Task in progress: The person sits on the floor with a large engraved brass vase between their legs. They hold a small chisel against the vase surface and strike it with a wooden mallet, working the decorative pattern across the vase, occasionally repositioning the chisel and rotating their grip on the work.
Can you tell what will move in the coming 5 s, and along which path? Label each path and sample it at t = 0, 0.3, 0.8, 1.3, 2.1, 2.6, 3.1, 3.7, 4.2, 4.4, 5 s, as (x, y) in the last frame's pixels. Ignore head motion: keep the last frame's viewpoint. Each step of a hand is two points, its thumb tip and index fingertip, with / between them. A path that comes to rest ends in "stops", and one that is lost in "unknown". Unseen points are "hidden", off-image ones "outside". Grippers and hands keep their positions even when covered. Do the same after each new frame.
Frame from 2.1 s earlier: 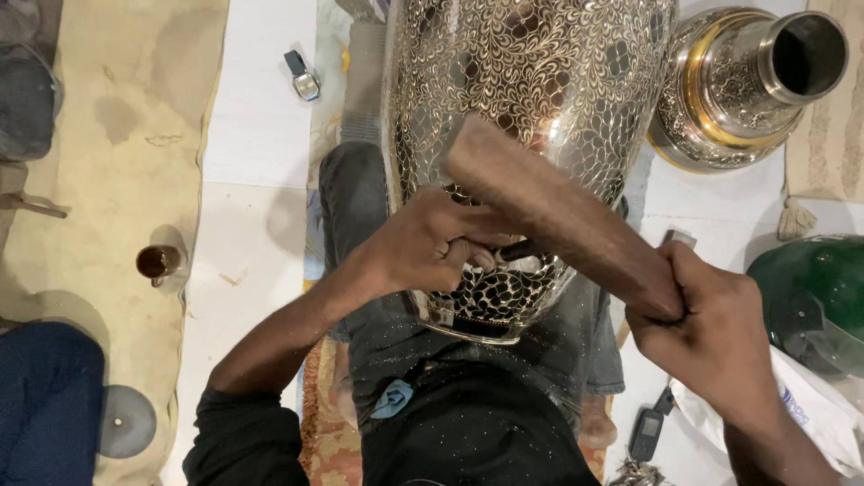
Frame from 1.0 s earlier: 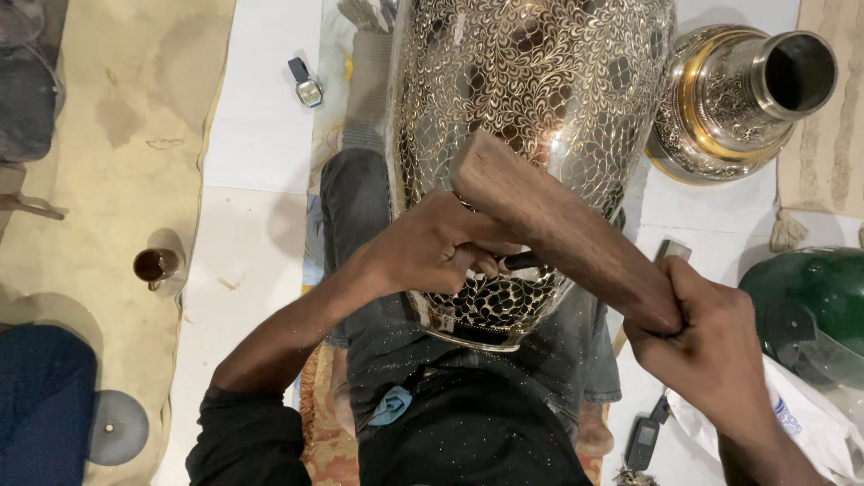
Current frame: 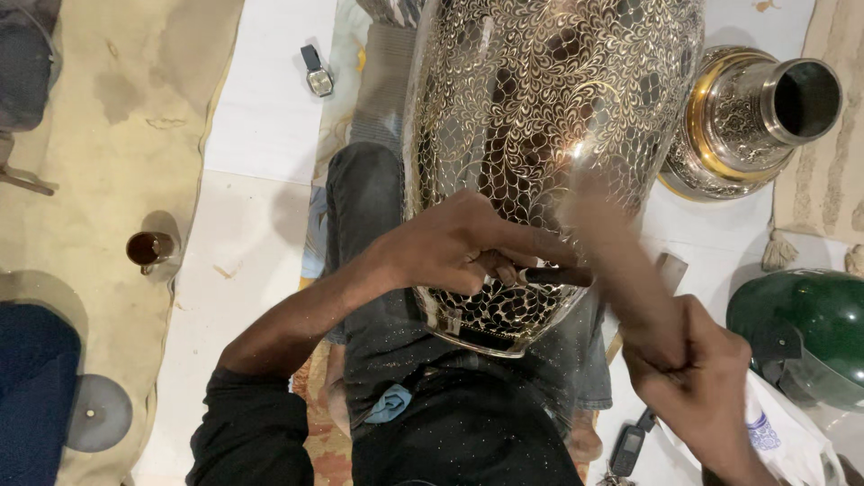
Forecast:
wooden mallet stick: (626, 267) (637, 286) (714, 230) (585, 184) (497, 169) (526, 157) (524, 190) (519, 171) (535, 163) (534, 65) (514, 192)
small dark metal chisel: (547, 275) (544, 278) (524, 231) (533, 238) (534, 244) (536, 241) (540, 248) (530, 239) (526, 238) (525, 239) (527, 246)
left hand: (500, 272)/(565, 257) (485, 262)/(554, 260) (511, 258)/(524, 202) (516, 248)/(534, 212) (510, 253)/(529, 219) (520, 247)/(535, 223) (516, 251)/(542, 212) (526, 247)/(532, 218) (510, 248)/(525, 211) (510, 248)/(523, 212) (507, 250)/(518, 214)
right hand: (631, 337)/(654, 336) (643, 357)/(662, 338) (600, 322)/(612, 305) (645, 293)/(666, 254) (698, 277)/(690, 247) (690, 257)/(683, 221) (687, 253)/(671, 225) (705, 273)/(698, 235) (678, 255)/(667, 207) (667, 242)/(661, 209) (689, 257)/(671, 226)

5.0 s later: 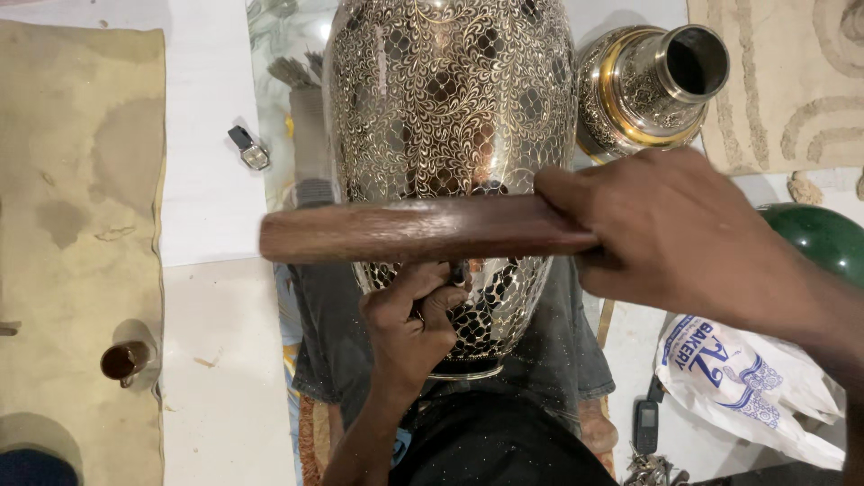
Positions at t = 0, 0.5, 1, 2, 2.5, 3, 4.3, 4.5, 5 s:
wooden mallet stick: (429, 228) (426, 219) (421, 174) (477, 214) (564, 118) (583, 121) (565, 253) (631, 252) (596, 268)
small dark metal chisel: (459, 273) (460, 269) (464, 267) (471, 268) (474, 270) (475, 270) (481, 285) (370, 264) (261, 315)
left hand: (444, 280)/(441, 246) (442, 278)/(447, 246) (443, 278)/(455, 261) (444, 275)/(462, 259) (437, 280)/(463, 247) (431, 282)/(467, 245) (428, 289)/(476, 269) (386, 253)/(375, 229) (290, 298)/(251, 292)
right hand: (597, 248)/(575, 223) (591, 248)/(574, 234) (590, 272)/(571, 236) (602, 289)/(597, 251) (594, 273)/(599, 245) (597, 279)/(615, 250) (628, 330)/(639, 304) (599, 314)/(615, 299) (553, 330)/(565, 325)

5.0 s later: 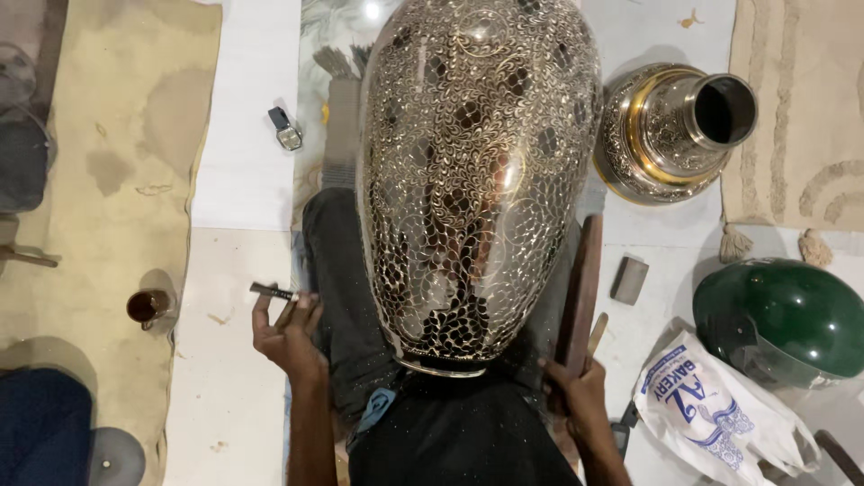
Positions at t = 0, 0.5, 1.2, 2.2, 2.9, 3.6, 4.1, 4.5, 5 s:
wooden mallet stick: (583, 300) (558, 274) (436, 226) (363, 220) (389, 227) (405, 222) (430, 222) (446, 231) (422, 159)
small dark metal chisel: (277, 293) (439, 257) (444, 273) (444, 280) (450, 279) (451, 274) (454, 267) stops
left hand: (304, 283)/(271, 272) (450, 269)/(440, 238) (446, 282)/(432, 251) (445, 284)/(432, 249) (451, 275)/(445, 249) (441, 280)/(444, 251) (447, 274)/(454, 241) stops
right hand: (533, 349)/(546, 346) (528, 331)/(547, 316) (608, 286)/(569, 225) (526, 264)/(522, 224) (549, 276)/(541, 236) (558, 278)/(539, 232) (575, 272)/(551, 229) (571, 272)/(554, 213) (585, 269)/(565, 235)

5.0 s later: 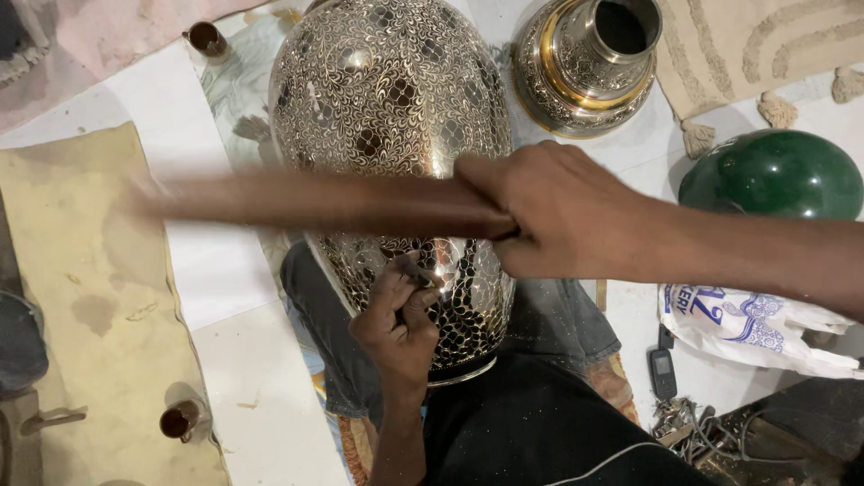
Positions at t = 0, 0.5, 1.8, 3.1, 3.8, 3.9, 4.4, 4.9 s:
wooden mallet stick: (327, 204) (349, 207) (395, 250) (394, 233) (551, 231) (536, 221) (432, 203) (392, 191)
small dark metal chisel: (419, 277) (421, 273) (429, 280) (431, 272) (428, 276) (434, 272) (437, 268) (436, 264)
left hand: (411, 289)/(409, 256) (417, 284)/(416, 255) (415, 290)/(411, 250) (415, 289)/(427, 258) (422, 287)/(423, 253) (421, 286)/(428, 252) (425, 286)/(435, 260) (421, 290)/(420, 249)
right hand: (517, 240)/(488, 216) (535, 234)/(498, 203) (534, 251)/(506, 214) (541, 255)/(515, 215) (528, 307)/(536, 282) (531, 300)/(543, 272) (563, 246)/(547, 215) (553, 235)/(526, 209)

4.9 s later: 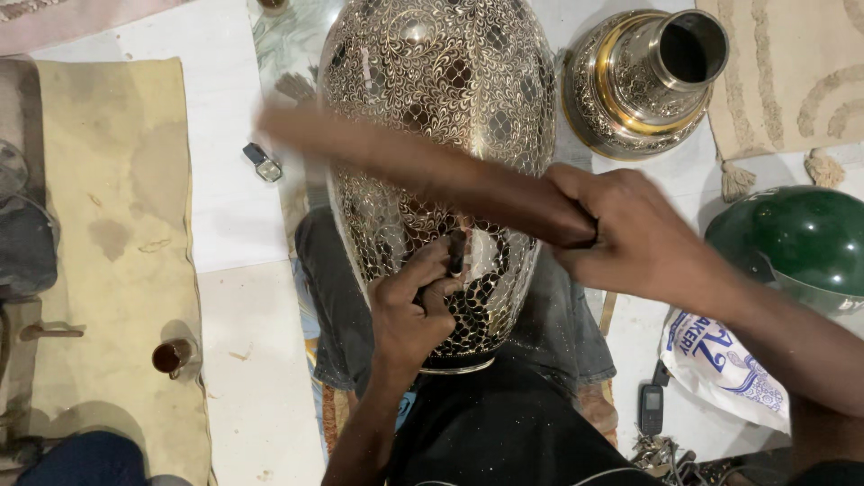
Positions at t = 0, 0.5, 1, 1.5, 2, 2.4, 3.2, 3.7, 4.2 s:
wooden mallet stick: (429, 173) (499, 143) (585, 218) (458, 206) (434, 195) (455, 90) (449, 196) (445, 168) (453, 190)
small dark metal chisel: (456, 254) (389, 244) (451, 241) (457, 250) (459, 245) (461, 237) (465, 241) (465, 232) (467, 241)
left hand: (436, 277)/(445, 236) (413, 256)/(398, 228) (447, 256)/(446, 220) (448, 258)/(450, 223) (447, 254)/(456, 222) (446, 248)/(457, 214) (445, 254)/(460, 211) (437, 256)/(456, 212) (438, 257)/(458, 214)
right hand: (582, 247)/(559, 216) (531, 261)/(534, 227) (557, 304)/(572, 286) (590, 248)/(574, 218) (585, 251)/(559, 209) (558, 234)/(558, 201) (591, 243)/(576, 211) (576, 245)/(561, 198) (583, 252)/(580, 219)

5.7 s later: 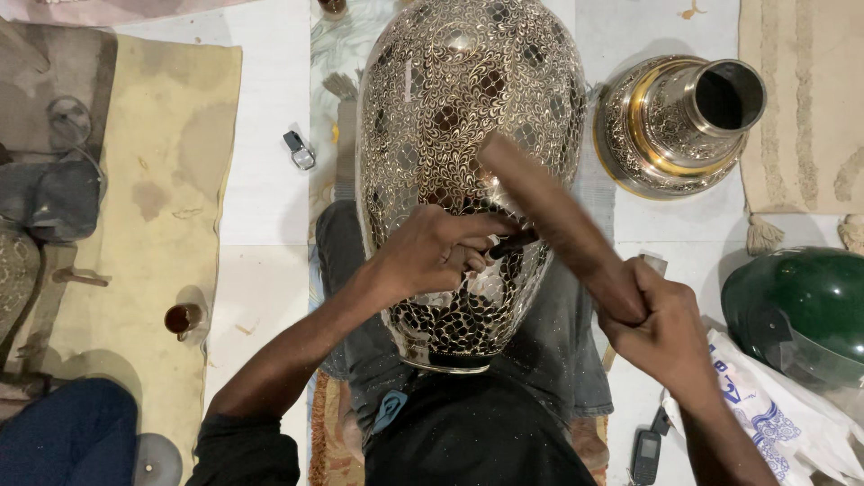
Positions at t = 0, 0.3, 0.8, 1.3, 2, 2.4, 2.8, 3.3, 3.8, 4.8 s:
wooden mallet stick: (563, 229) (579, 224) (623, 216) (640, 221) (599, 240) (578, 262) (705, 257) (707, 249) (567, 256) (586, 282)
small dark metal chisel: (508, 246) (510, 247) (510, 248) (511, 251) (511, 257) (501, 249) (503, 252) (506, 256) (505, 260) (504, 267)
left hand: (455, 256)/(509, 227) (457, 264)/(513, 230) (462, 260)/(515, 230) (457, 263)/(515, 234) (457, 254)/(523, 239) (454, 255)/(508, 232) (457, 254)/(510, 235) (455, 257)/(515, 241) (458, 251)/(519, 245) (474, 258)/(521, 259)
right hand: (596, 314)/(610, 294) (586, 309)/(599, 293) (588, 307)/(604, 299) (580, 308)/(594, 295) (573, 332)/(586, 317) (561, 340)/(575, 323) (569, 331)/(584, 323) (571, 319)/(586, 308) (560, 328)/(576, 328) (550, 345)/(562, 330)

